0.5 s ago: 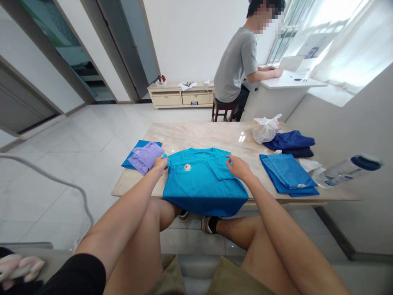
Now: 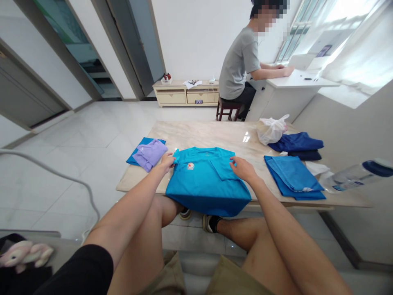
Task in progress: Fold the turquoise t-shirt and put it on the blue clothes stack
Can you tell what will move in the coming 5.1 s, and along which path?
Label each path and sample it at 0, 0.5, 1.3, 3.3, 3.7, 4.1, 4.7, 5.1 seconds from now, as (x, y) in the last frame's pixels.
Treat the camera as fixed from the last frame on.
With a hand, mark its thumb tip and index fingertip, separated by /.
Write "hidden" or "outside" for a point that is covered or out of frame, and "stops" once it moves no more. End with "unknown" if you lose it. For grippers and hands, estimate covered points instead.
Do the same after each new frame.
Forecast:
right hand: (230, 163)/(229, 160) (231, 163)/(230, 160) (231, 164)/(230, 161) (233, 174)/(228, 166) (221, 163)/(225, 155) (220, 162)/(224, 154) (228, 170)/(228, 164) (227, 173)/(225, 161)

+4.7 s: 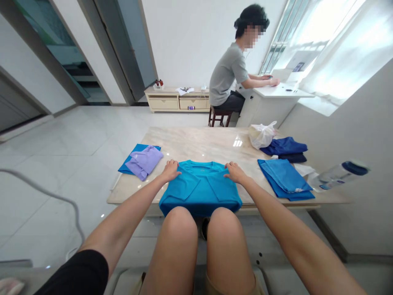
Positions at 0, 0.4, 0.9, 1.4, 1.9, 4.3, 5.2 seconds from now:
turquoise t-shirt: (201, 186) (201, 188) (201, 187) (198, 163) (196, 174) (185, 172) (194, 181)
left hand: (180, 173)/(179, 167) (183, 174)/(183, 162) (180, 168)/(179, 166) (177, 126)/(178, 124) (167, 172)/(172, 171) unknown
right hand: (225, 175)/(224, 169) (224, 178)/(221, 166) (224, 167)/(224, 164) (226, 126)/(225, 125) (225, 179)/(221, 178) (209, 165)/(208, 169) (220, 158)/(221, 162)

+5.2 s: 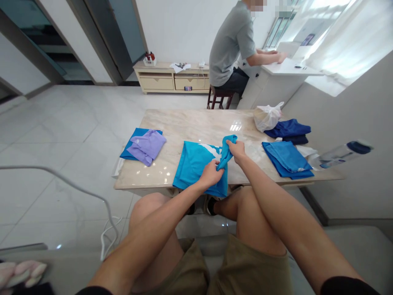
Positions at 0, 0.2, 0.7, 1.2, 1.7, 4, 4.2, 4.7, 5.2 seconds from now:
turquoise t-shirt: (201, 165) (201, 165) (197, 168) (196, 168) (197, 148) (373, 181) (357, 170) (299, 156) (299, 156)
left hand: (222, 169)/(223, 166) (208, 168)/(209, 170) (177, 166)/(176, 166) (192, 163)/(187, 163) (183, 143)/(181, 147) (213, 193)/(208, 197) (210, 191)/(203, 194) (202, 185)/(199, 188) (188, 187)/(187, 195)
right hand: (227, 141)/(228, 145) (218, 139)/(219, 144) (203, 148)/(206, 148) (205, 167)/(212, 167) (211, 138)/(217, 137) (375, 158)/(386, 158) (367, 147)/(378, 145) (316, 167)/(316, 168) (239, 138)/(239, 140)

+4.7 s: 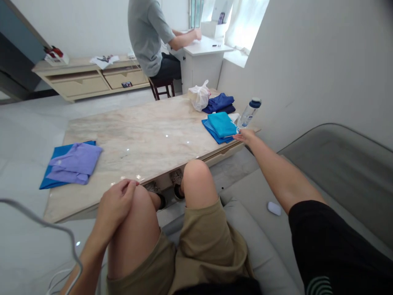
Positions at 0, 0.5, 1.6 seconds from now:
left hand: (132, 181)/(136, 185) (114, 190)/(121, 197) (109, 178)/(112, 184)
right hand: (236, 130)/(237, 131) (166, 125)/(167, 127) (153, 171)/(155, 167)

